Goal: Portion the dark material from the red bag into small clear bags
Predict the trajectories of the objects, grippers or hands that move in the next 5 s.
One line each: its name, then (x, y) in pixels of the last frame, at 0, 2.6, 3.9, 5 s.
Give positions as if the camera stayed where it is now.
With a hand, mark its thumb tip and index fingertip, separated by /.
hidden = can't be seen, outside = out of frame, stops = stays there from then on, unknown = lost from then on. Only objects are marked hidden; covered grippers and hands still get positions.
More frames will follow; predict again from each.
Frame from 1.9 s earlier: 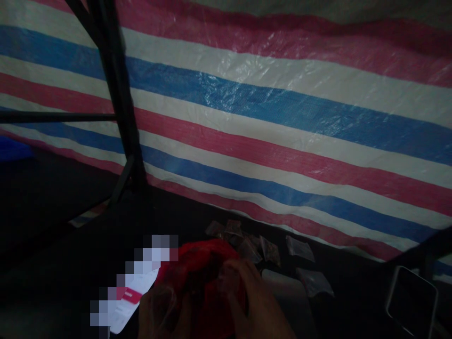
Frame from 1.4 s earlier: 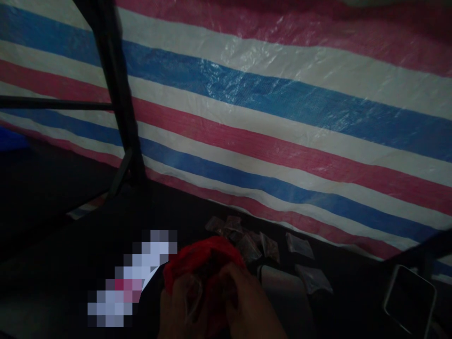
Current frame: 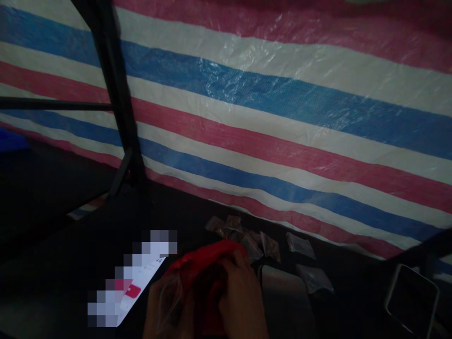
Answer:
red plastic bag: (205, 280) (202, 276) (208, 270) (204, 278)
small clear plastic bag: (170, 298) hidden (188, 293) hidden
right hand: (234, 291)/(214, 266) (226, 280)/(208, 252) (207, 301)/(189, 279) (227, 300)/(209, 281)

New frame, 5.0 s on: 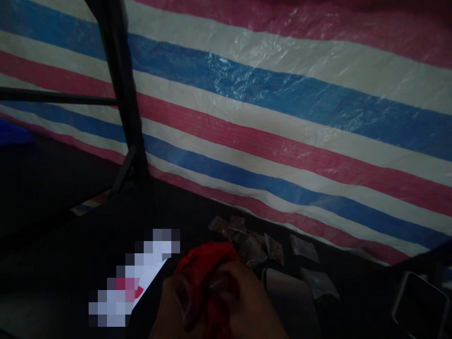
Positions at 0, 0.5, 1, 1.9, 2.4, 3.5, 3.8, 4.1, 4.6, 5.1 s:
red plastic bag: (208, 280) (213, 285) (216, 279) (221, 274) (219, 271) (214, 271) (216, 272) (211, 273) (211, 272) (217, 263)
small clear plastic bag: hidden (156, 294) (168, 294) (182, 273) (194, 281) (182, 280) (187, 283) (177, 280) (175, 277) (193, 284)
right hand: (231, 304)/(212, 283) outside/(213, 313) (236, 313)/(216, 288) (231, 279)/(218, 256) (219, 280)/(210, 257) (234, 279)/(218, 261) (236, 283)/(222, 260) (232, 295)/(216, 276) (225, 285)/(214, 267) (218, 290)/(200, 273)

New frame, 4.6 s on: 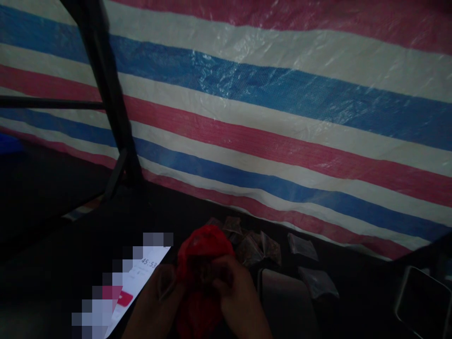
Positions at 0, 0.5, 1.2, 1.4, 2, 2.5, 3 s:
red plastic bag: (203, 275) (209, 265) (200, 273) (203, 274) (201, 276) (202, 266) (202, 266)
small clear plastic bag: (165, 282) (185, 288) (170, 286) (176, 287) (168, 279) (183, 286) (185, 287)
left hand: (190, 268)/(184, 273) (192, 283)/(190, 273) (189, 271)/(182, 267) (194, 274)/(186, 263) (189, 269)/(182, 261) (192, 274)/(189, 265) (188, 282)/(190, 267)
right hand: (218, 288)/(207, 270) (210, 294)/(190, 277) (225, 277)/(207, 267) (225, 277)/(210, 261) (216, 285)/(205, 269) (206, 287)/(198, 269) (207, 288)/(185, 275)

